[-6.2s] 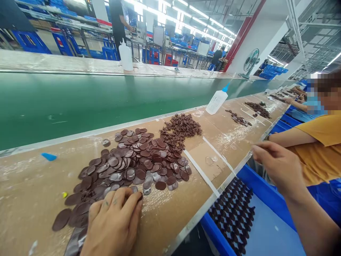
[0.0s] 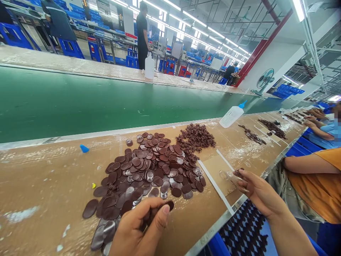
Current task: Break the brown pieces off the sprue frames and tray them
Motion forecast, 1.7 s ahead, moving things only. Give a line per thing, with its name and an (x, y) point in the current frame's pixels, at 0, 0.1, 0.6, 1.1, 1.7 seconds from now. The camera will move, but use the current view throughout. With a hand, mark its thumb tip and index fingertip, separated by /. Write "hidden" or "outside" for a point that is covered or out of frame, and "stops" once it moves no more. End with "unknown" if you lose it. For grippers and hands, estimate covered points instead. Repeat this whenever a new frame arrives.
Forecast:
brown oval plastic disc: hidden (165, 202) (158, 196) (155, 199) (155, 201)
small brown pronged plastic piece: (238, 174) (243, 172) (173, 204) (159, 209) (158, 207)
right hand: (239, 171)/(239, 172) (243, 172)/(244, 175) (174, 207)/(167, 212) (161, 210)/(157, 214) (161, 210)/(156, 214)

